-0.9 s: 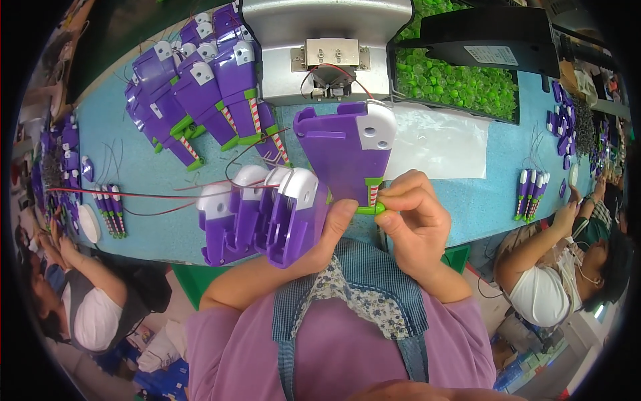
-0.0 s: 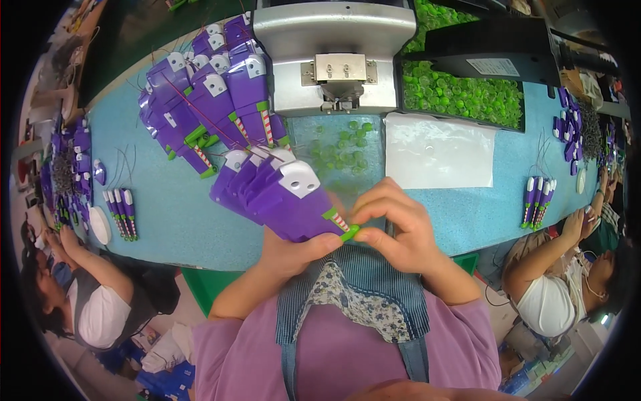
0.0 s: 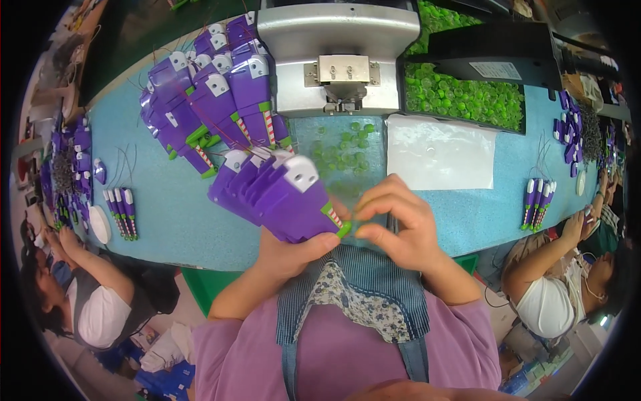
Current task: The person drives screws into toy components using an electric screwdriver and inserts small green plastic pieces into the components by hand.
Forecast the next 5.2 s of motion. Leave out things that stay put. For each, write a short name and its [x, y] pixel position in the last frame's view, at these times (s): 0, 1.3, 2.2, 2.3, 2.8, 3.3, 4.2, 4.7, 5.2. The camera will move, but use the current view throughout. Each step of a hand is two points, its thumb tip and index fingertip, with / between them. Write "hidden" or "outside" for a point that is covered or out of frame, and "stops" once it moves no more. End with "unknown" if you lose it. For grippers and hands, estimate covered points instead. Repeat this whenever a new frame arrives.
purple toy component with striped edge: [251, 94] [251, 94] [243, 137] [311, 155] [356, 161] [357, 160] [347, 190] [218, 121] [216, 165]
purple toy component with striped edge: hidden hidden hidden [255, 103] [255, 103] [255, 103] [255, 103] [255, 103] [276, 149]
small green plastic piece: hidden [392, 171] [384, 192] [381, 203] [387, 213] [436, 156] [387, 219] hidden hidden
left hand: [334, 239]/[328, 207] [128, 63]/[122, 64] [260, 183]/[267, 161] [328, 201]/[329, 187] [374, 207]/[369, 195] [359, 206]/[366, 183] [368, 222]/[366, 201] [268, 138]/[241, 141] [300, 188]/[295, 161]
right hand: [361, 227]/[362, 215] [398, 180]/[396, 168] [385, 199]/[390, 182] [380, 210]/[389, 190] [383, 220]/[394, 205] [438, 164]/[445, 155] [386, 226]/[392, 218] [368, 171]/[366, 164] [387, 199]/[383, 183]

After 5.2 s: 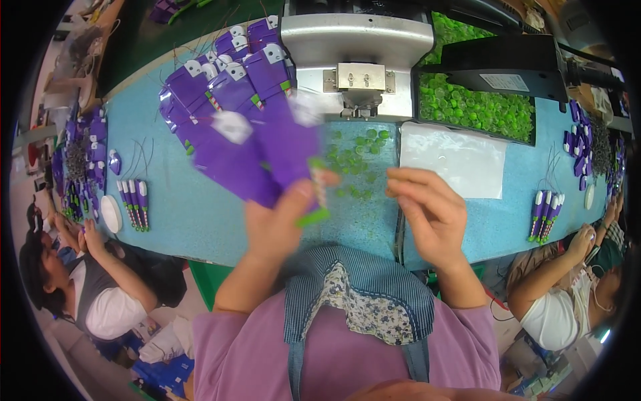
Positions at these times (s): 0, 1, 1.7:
purple toy component with striped edge: [232, 160] [311, 164] [303, 200]
purple toy component with striped edge: [291, 148] [385, 164] [366, 182]
small green plastic piece: hidden [447, 164] [410, 217]
left hand: [312, 187]/[308, 160] [364, 197]/[368, 171] [384, 219]/[387, 201]
right hand: [396, 202]/[393, 185] [448, 172]/[453, 163] [407, 226]/[413, 212]

